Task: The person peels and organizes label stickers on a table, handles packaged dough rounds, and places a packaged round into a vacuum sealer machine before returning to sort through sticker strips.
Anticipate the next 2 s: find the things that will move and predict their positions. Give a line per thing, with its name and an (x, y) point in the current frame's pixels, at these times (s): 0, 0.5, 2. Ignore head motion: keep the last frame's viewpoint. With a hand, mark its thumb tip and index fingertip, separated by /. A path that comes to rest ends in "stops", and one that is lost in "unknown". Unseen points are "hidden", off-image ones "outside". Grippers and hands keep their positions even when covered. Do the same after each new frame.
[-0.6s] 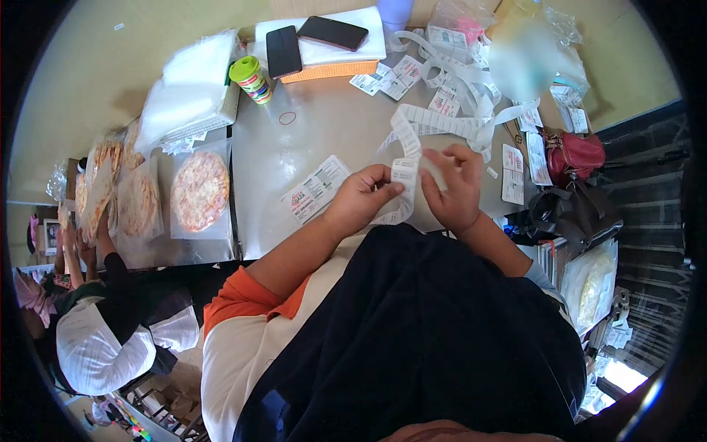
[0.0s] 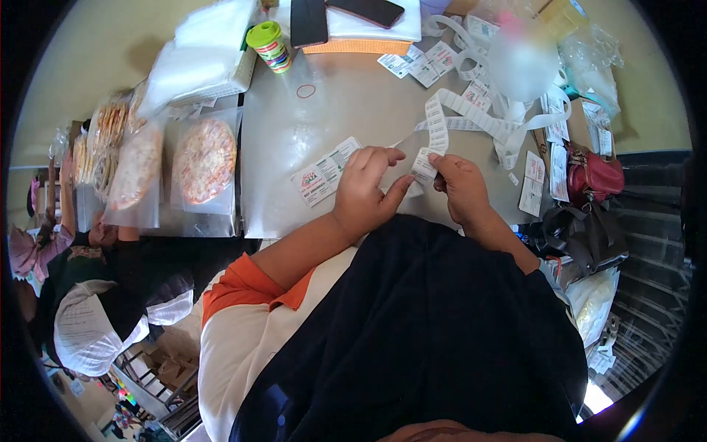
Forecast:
long white sticker strip: (437, 119) (413, 128) (411, 132)
left hand: (406, 177)/(403, 161) (392, 186)/(391, 175) (322, 185)/(300, 166)
right hand: (433, 157)/(431, 172) (409, 165)/(413, 178) (360, 171)/(366, 170)

